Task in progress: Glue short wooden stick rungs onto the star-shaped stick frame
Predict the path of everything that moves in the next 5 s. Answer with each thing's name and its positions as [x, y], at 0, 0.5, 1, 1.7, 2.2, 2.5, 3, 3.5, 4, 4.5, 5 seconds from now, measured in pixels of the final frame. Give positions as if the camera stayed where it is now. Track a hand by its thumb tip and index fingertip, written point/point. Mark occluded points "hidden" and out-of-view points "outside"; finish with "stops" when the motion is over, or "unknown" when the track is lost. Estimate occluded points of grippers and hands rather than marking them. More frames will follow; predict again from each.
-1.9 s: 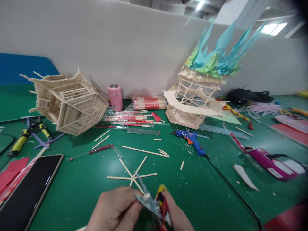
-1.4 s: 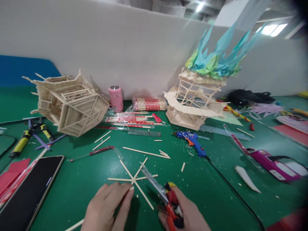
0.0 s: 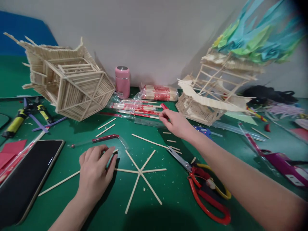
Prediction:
blue hot glue gun: [203, 131] [203, 131] [203, 131] [203, 133] [216, 145] [202, 157] [212, 149] [183, 175] [178, 178] stops
tiny wooden stick rung: [116, 151] [149, 195] [146, 200] hidden hidden hidden hidden hidden hidden hidden hidden
left hand: [115, 156]/[116, 151] [149, 192]/[150, 208] [147, 201]/[153, 211] [138, 197]/[145, 192] [145, 199]/[150, 199] unknown
right hand: [159, 121]/[158, 120] [152, 197]/[148, 197] [178, 176]/[173, 169] [206, 140]/[208, 139] [214, 158]/[219, 160] [204, 172]/[205, 179] [207, 167]/[210, 182] [188, 191]/[180, 178] [182, 195]/[175, 182] [181, 197]/[176, 186] [182, 198]/[173, 181]

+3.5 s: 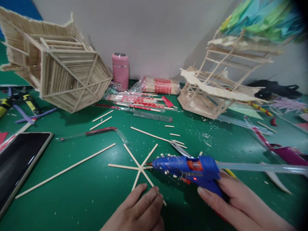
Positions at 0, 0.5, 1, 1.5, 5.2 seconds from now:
blue hot glue gun: [191, 171] [184, 174] [184, 176] [183, 176] [185, 182]
left hand: [160, 219]/[164, 213] [160, 217]/[164, 207] [160, 220]/[165, 202] [159, 217]/[165, 202] [162, 218]/[165, 205]
right hand: [198, 189]/[187, 174] [191, 194]/[181, 180] [190, 196]/[182, 184] [191, 197]/[179, 178] [193, 203]/[178, 176]

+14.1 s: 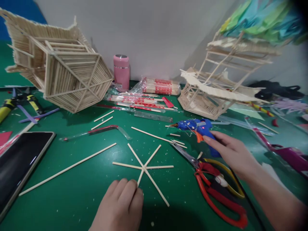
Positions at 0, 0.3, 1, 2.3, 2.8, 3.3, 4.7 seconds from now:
tiny wooden stick rung: hidden [142, 185] [144, 188] hidden [144, 175] [145, 174] [145, 173]
left hand: [136, 196]/[142, 198] [139, 185]/[143, 189] [140, 185]/[143, 202] [136, 186]/[142, 189] [136, 185]/[140, 193] stops
right hand: [203, 135]/[201, 134] [201, 137]/[200, 131] [151, 188]/[148, 195] [148, 189]/[149, 194] [145, 174]/[149, 180] [150, 174]/[150, 180] [151, 173]/[149, 178]

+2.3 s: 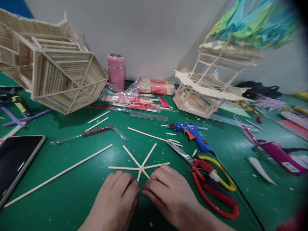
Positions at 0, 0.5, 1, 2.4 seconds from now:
right hand: [146, 189]/[147, 194] [143, 174]/[147, 180] [148, 174]/[148, 180] [149, 173]/[147, 178]

